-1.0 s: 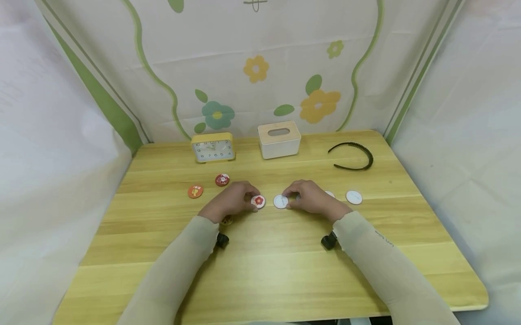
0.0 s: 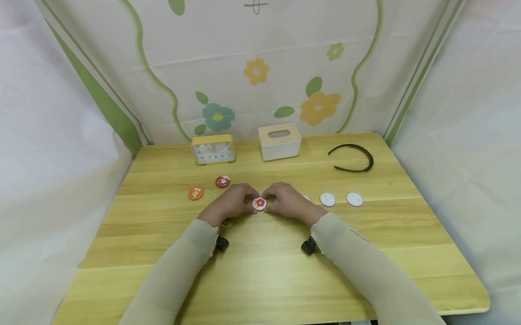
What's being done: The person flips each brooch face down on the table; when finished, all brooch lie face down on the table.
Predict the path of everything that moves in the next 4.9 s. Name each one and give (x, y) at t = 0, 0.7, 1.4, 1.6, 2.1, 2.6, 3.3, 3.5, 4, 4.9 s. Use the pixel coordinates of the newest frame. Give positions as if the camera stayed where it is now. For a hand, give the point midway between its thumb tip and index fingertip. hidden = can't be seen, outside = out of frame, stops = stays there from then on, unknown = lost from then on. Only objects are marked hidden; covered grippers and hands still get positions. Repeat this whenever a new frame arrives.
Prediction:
gold round brooch: (227, 222) (227, 222) (227, 222) (227, 222) (227, 222) (227, 222) (227, 222) (227, 222) (227, 222) (234, 212)
left hand: (258, 205) (258, 204) (256, 196) (256, 197) (256, 202) (258, 203) (258, 204) (258, 204) (238, 203) (231, 213)

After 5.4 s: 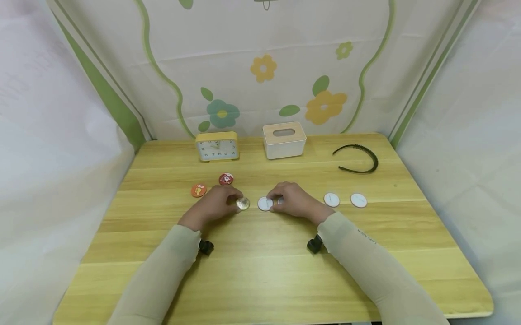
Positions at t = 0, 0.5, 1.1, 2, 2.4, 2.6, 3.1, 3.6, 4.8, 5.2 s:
left hand: (240, 204) (243, 204) (244, 205) (242, 201) (243, 199) (243, 200) (243, 205) (244, 206) (224, 181) (225, 181)
right hand: (268, 205) (254, 205) (249, 208) (249, 203) (247, 203) (247, 205) stops

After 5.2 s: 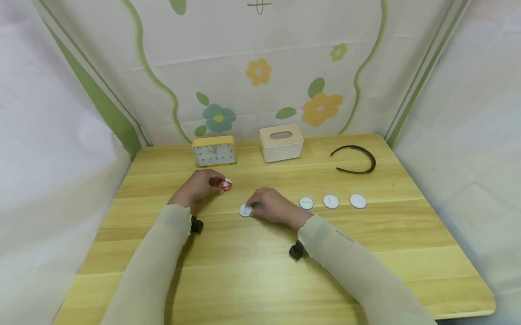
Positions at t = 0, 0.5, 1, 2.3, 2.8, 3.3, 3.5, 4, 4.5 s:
dark red round brooch: (225, 184) (225, 198) (224, 209) (224, 212) (224, 207) (222, 207) (224, 208) (225, 211) (226, 213)
left hand: (223, 185) (223, 201) (222, 212) (223, 215) (219, 208) (219, 204) (219, 205) (221, 213) (221, 214)
right hand: (248, 212) (247, 211) (247, 211) (226, 214) (225, 208) (224, 208) (224, 210) (227, 213) (228, 214)

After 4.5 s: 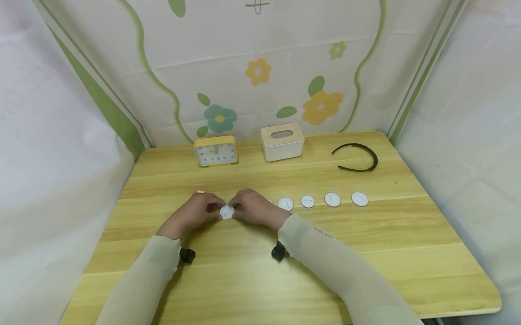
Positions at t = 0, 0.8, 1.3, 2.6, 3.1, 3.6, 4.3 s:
orange round brooch: (199, 192) (199, 192) (199, 195) (199, 214) stops
left hand: (222, 213) (196, 193) (196, 196) (198, 216) stops
right hand: (229, 213) (230, 212) (230, 212) (224, 211) (215, 215) (211, 216) (202, 216)

